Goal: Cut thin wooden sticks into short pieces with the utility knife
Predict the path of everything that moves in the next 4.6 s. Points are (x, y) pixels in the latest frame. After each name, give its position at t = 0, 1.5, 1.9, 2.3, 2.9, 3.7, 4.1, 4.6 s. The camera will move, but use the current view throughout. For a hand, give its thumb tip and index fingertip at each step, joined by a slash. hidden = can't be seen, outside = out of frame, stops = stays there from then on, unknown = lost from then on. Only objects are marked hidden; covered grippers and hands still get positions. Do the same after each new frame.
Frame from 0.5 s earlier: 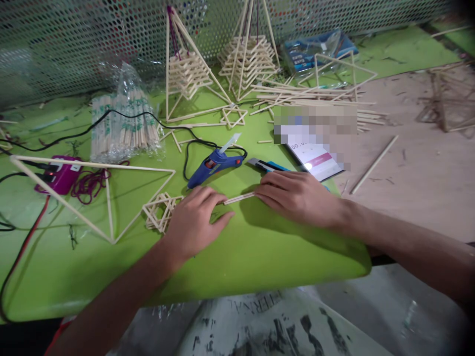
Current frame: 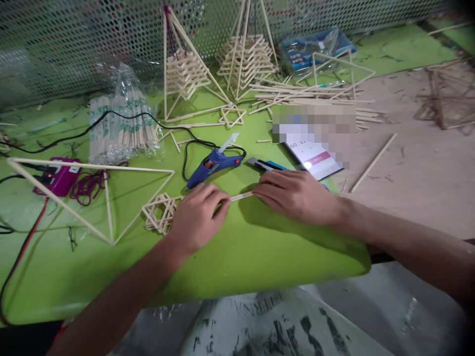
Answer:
left hand: (228, 203)/(230, 200) (229, 208)/(227, 199) (231, 205)/(232, 201) (230, 206)/(230, 202) (222, 209)/(225, 206) (220, 209)/(223, 205) (222, 208)/(222, 204) (223, 205)/(223, 197)

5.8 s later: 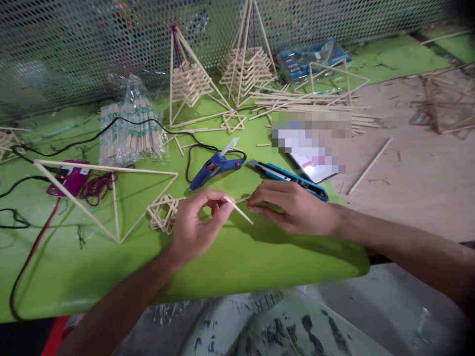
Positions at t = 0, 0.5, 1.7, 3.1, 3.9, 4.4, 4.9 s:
blue utility knife: (289, 179) (279, 174) (281, 201) (279, 201) (276, 199) (317, 150) (279, 202)
short thin wooden stick: (241, 213) (220, 192) (253, 202) (250, 202) (249, 205) (263, 216) (250, 205)
left hand: (231, 205)/(234, 203) (219, 196)/(222, 193) (252, 205)/(253, 212) (254, 209)/(256, 211) (256, 209)/(258, 219) (266, 228)/(264, 244) (254, 213)/(253, 217)
right hand: (258, 208)/(250, 207) (271, 177)/(273, 170) (278, 202)/(274, 201) (278, 202)/(272, 201) (276, 197)/(270, 197) (303, 152)/(301, 153) (275, 196)/(272, 196)

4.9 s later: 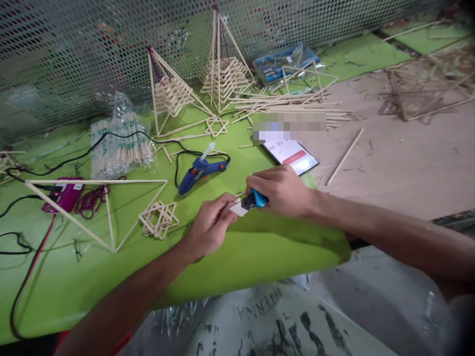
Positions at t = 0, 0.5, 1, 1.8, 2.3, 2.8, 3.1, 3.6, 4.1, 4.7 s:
blue utility knife: (258, 199) (257, 198) (276, 168) (261, 198) (263, 189) (265, 196) (262, 198) (261, 192) (290, 136) (260, 194)
left hand: (235, 211)/(236, 215) (237, 209)/(238, 217) (237, 210)/(243, 224) (237, 210)/(240, 214) (239, 214)/(242, 228) (238, 206)/(243, 214) (240, 210)/(241, 215) (237, 204)/(242, 209) (237, 207)/(242, 210) (237, 203)/(240, 202)
right hand: (257, 193)/(254, 193) (256, 194)/(255, 194) (274, 165)/(269, 164) (259, 187)/(257, 190) (262, 178)/(261, 180) (260, 184)/(260, 188) (258, 185)/(260, 190) (258, 182)/(261, 185) (294, 143)/(286, 143) (258, 180)/(260, 185)

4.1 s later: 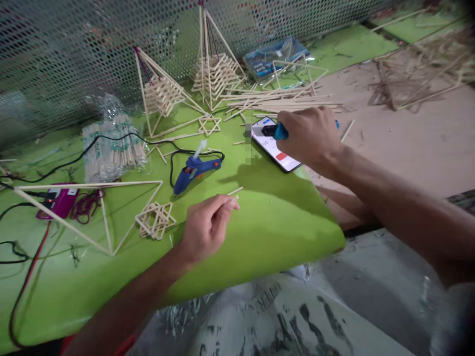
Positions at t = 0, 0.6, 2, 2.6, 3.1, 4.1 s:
blue utility knife: (282, 131) (255, 189) (262, 175) (254, 199) (254, 196) (253, 194)
right hand: (286, 137)/(279, 138) (252, 176)/(255, 181) (262, 167)/(260, 170) (247, 188)/(252, 192) (247, 189)/(251, 192) (252, 185)/(251, 186)

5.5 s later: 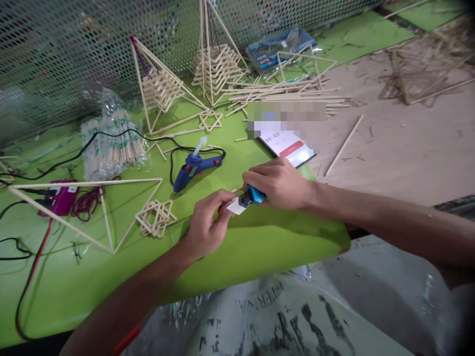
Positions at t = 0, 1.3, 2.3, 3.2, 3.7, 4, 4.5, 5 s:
blue utility knife: (255, 195) (257, 197) (257, 182) (257, 196) (256, 195) (257, 165) (261, 192) (256, 190)
short thin wooden stick: (229, 202) (233, 203) (245, 214) (232, 202) (232, 203) (268, 250) (231, 197) (229, 197)
left hand: (236, 206)/(240, 207) (237, 207)/(241, 207) (247, 221)/(253, 226) (236, 208)/(238, 209) (236, 208)/(237, 211) (261, 251)/(268, 254) (231, 203)/(238, 204) (233, 202)/(237, 200)
right hand: (250, 187)/(251, 189) (250, 192)/(254, 194) (259, 171)/(258, 173) (248, 189)/(251, 190) (252, 187)/(252, 190) (262, 163)/(261, 166) (252, 183)/(255, 187) (255, 182)/(255, 184)

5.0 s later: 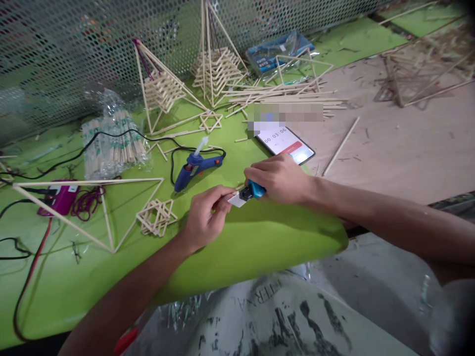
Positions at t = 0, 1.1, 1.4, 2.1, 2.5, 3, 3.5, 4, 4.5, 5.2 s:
blue utility knife: (256, 189) (260, 171) (260, 171) (258, 156) (288, 123) (259, 172) (261, 170) (259, 169) (289, 110) (263, 178)
short thin wooden stick: (230, 196) (234, 176) (234, 176) (226, 162) (235, 170) (236, 173) (238, 175) (237, 176) (253, 186) (243, 182)
left hand: (233, 201)/(238, 199) (238, 181)/(241, 180) (238, 182)/(241, 182) (226, 168)/(230, 170) (237, 180)/(242, 183) (235, 179)/(240, 179) (239, 181)/(241, 183) (239, 182)/(241, 184) (246, 192)/(252, 190) (245, 188)/(246, 189)
right hand: (255, 182)/(255, 184) (262, 171)/(259, 170) (260, 172)/(258, 170) (262, 159)/(257, 154) (288, 126)/(282, 128) (255, 166)/(256, 167) (257, 166)/(254, 166) (258, 167)/(254, 164) (290, 123)/(284, 128) (257, 170)/(255, 173)

